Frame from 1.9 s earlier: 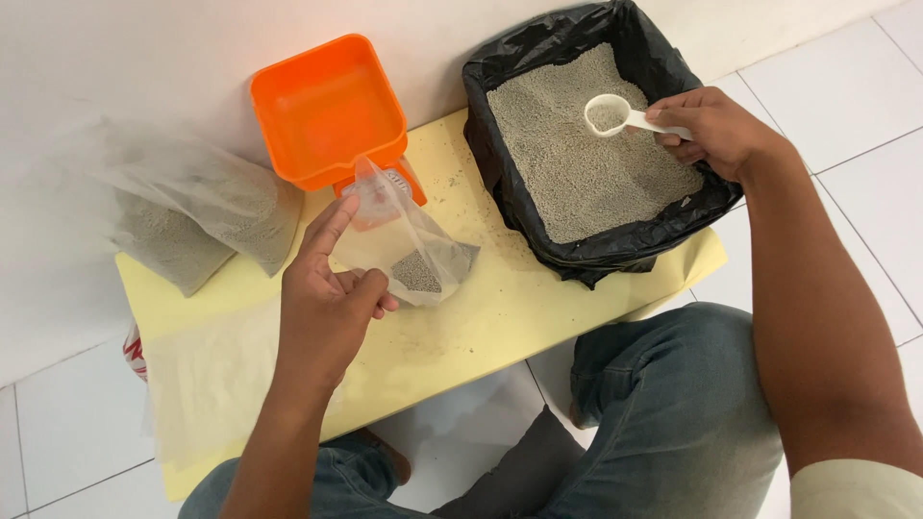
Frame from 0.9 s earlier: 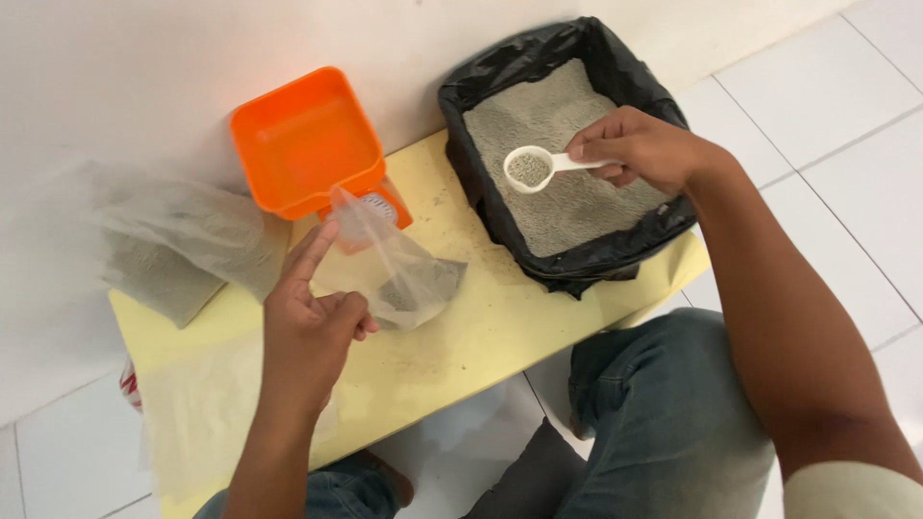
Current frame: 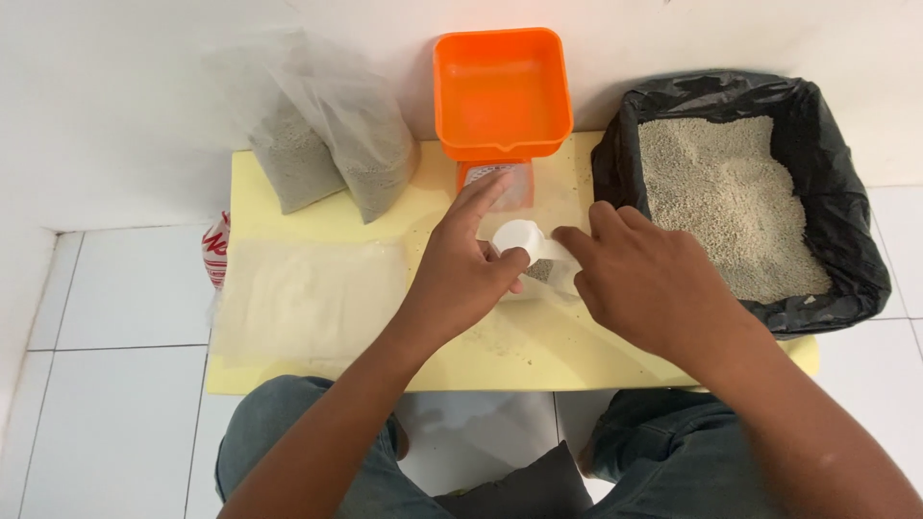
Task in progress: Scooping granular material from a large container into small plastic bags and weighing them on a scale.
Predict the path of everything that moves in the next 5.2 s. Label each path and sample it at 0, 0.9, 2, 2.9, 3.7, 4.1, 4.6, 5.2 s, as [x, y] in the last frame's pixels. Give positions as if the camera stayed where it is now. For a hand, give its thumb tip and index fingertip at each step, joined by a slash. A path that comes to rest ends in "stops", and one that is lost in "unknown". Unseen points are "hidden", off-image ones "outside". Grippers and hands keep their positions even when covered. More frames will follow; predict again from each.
white plastic measuring scoop: [537, 245] [841, 249] [801, 206] [760, 196] [592, 211] [693, 156] [719, 198] [761, 262]
clear plastic bag with a little granular material: [534, 259] [554, 237] [550, 237] [541, 239] [544, 249] [538, 239] [537, 241] [558, 244]
left hand: [515, 255]/[513, 177] [498, 258]/[520, 183] [505, 259]/[520, 184] [504, 257]/[519, 183] [510, 253]/[520, 177] [508, 245]/[522, 175] [497, 224]/[533, 182] [471, 210]/[508, 168]
right hand: [592, 270]/[571, 240] [880, 285]/[867, 287] [819, 221]/[810, 244] [781, 205]/[771, 227] [609, 233]/[607, 230] [746, 193]/[736, 167] [642, 240]/[578, 200] [633, 236]/[664, 233]

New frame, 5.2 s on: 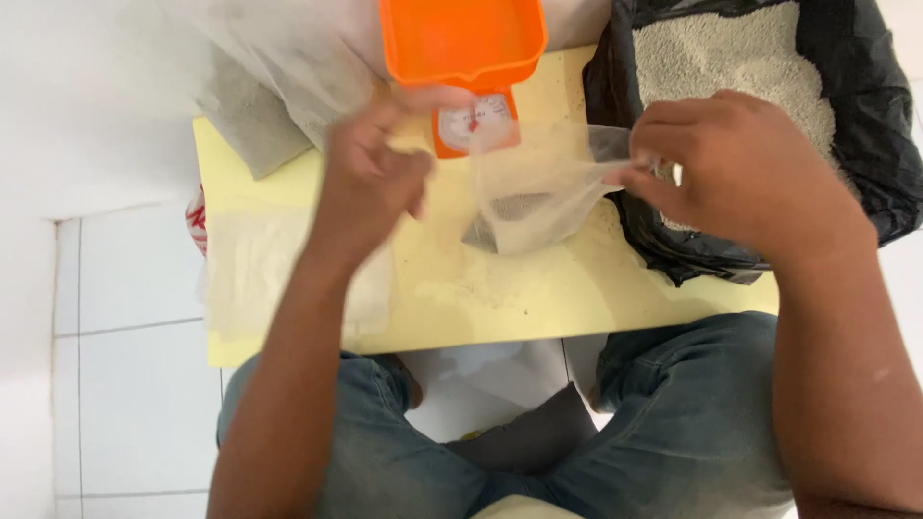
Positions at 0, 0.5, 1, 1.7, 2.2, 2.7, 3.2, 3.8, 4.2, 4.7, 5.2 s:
clear plastic bag with a little granular material: [537, 190] [513, 198] [497, 196] [519, 194] [528, 229] [525, 212] [541, 183] [549, 217] [507, 216] [519, 199] [555, 216]
left hand: [424, 164]/[460, 108] [476, 223]/[494, 215] [496, 251]/[475, 188] [504, 246]/[502, 224] [458, 235]/[520, 195] [455, 198]/[507, 163] [441, 198]/[485, 172] [472, 235]/[531, 202] [423, 231]/[486, 176] [484, 250]/[543, 198] [421, 164]/[423, 147]
right hand: [621, 174]/[656, 167] [557, 229]/[591, 207] [540, 181]/[536, 135] [564, 172]/[565, 167] [534, 210]/[539, 203] [567, 231]/[562, 224] [605, 146]/[602, 158] [575, 239]/[566, 239] [549, 253]/[553, 248] [524, 216]/[524, 220] [528, 185]/[550, 183]

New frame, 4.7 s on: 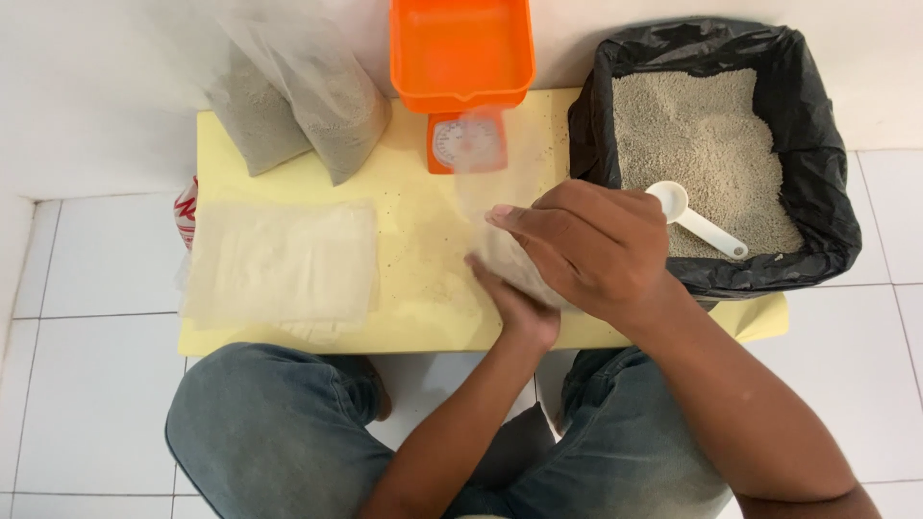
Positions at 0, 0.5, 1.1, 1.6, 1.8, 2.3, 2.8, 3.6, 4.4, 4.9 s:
white plastic measuring scoop: [689, 218] [689, 218] [689, 218] [689, 218] [689, 218] [689, 218] [685, 211] [687, 183] [768, 112] [537, 131]
clear plastic bag with a little granular material: [500, 209] [529, 220] [520, 217] [501, 207] [491, 201] [494, 190] [488, 192] [486, 201] [487, 218] [474, 228]
left hand: [465, 258]/[524, 217] [413, 167]/[417, 153] [435, 173]/[479, 159] [452, 182]/[489, 131] [434, 183]/[480, 130] [420, 187]/[467, 126] [424, 190]/[454, 122] [423, 190]/[451, 124] [432, 191]/[470, 160] [466, 209]/[495, 142]
right hand: [501, 212]/[500, 216] [507, 191]/[527, 191] [534, 183]/[525, 179] [578, 173]/[591, 179] [574, 204]/[590, 178] [582, 179]/[594, 172] [691, 235]/[702, 214] [693, 173]/[703, 216] [817, 85]/[746, 153] [476, 207]/[529, 206]

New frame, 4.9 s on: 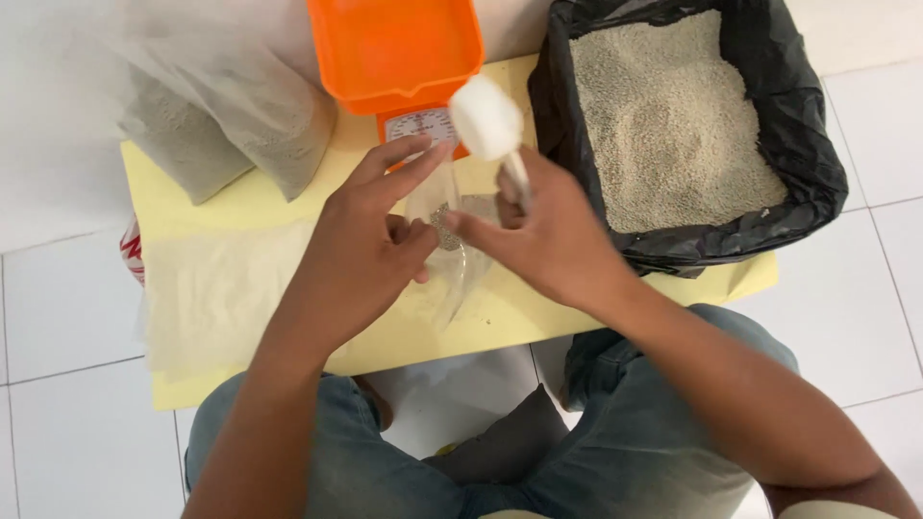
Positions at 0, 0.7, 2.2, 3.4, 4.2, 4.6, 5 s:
white plastic measuring scoop: [499, 138] [589, 68] [695, 86] [713, 62] [713, 150] [666, 117] [686, 118]
clear plastic bag with a little granular material: [447, 242] [475, 199] [475, 203] [464, 203] [460, 204] stops
left hand: [434, 224]/[454, 143] [413, 242]/[443, 146] [406, 237]/[431, 149] [391, 228]/[412, 139] [383, 242]/[437, 155] [389, 240]/[431, 158] [390, 237]/[427, 166]
right hand: [445, 217]/[503, 208] [560, 156]/[598, 132] [709, 87]/[726, 107] [749, 93]/[723, 67] [748, 154]/[731, 144] [715, 113]/[690, 112] [723, 114]/[714, 132]

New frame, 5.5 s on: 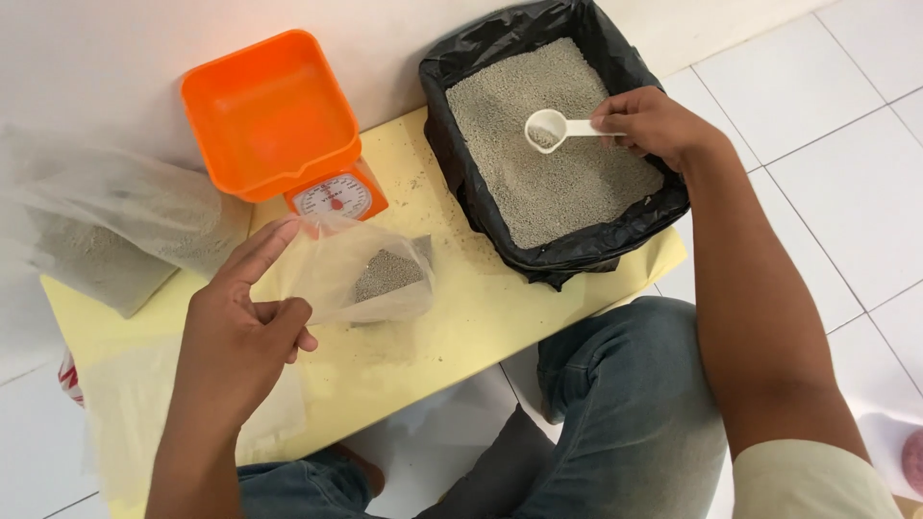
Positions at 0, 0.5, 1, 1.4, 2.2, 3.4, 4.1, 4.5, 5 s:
white plastic measuring scoop: [565, 128] [562, 127] [445, 149] [367, 249] [565, 121] [586, 132] [576, 142] [570, 138] [453, 164]
left hand: [294, 308]/[301, 224] [296, 310]/[300, 224] [311, 305]/[311, 222] [312, 307]/[317, 220] [303, 307]/[302, 223] [301, 309]/[302, 221] [297, 310]/[298, 220] [303, 307]/[302, 222] [316, 301]/[311, 219]
right hand: [592, 124]/[591, 138] [588, 121]/[586, 135] [497, 151]/[480, 161] [404, 252]/[402, 244] [627, 118]/[609, 113] [615, 126]/[605, 134] [604, 131]/[597, 143] [601, 131]/[592, 143] [498, 170]/[481, 173]

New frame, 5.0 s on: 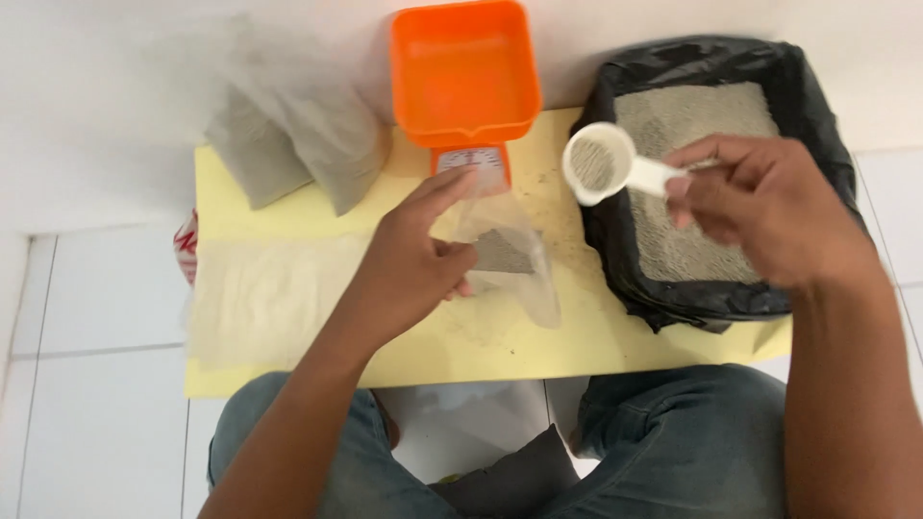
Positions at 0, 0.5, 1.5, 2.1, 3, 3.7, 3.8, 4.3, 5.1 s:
white plastic measuring scoop: [626, 169] [508, 231] [748, 239] [742, 194] [551, 209] [721, 85] [705, 94] [631, 104] [667, 122]
left hand: [462, 251]/[477, 175] [463, 254]/[473, 172] [441, 255]/[467, 173] [441, 253]/[458, 173] [450, 253]/[471, 171] [444, 262]/[465, 178] stops
right hand: [673, 190]/[650, 187] [557, 247]/[537, 233] [804, 252]/[781, 263] [778, 202]/[763, 204] [598, 233]/[576, 222] [764, 118]/[756, 99] [747, 128]/[729, 110] [666, 143]/[647, 130] [706, 131]/[687, 140]

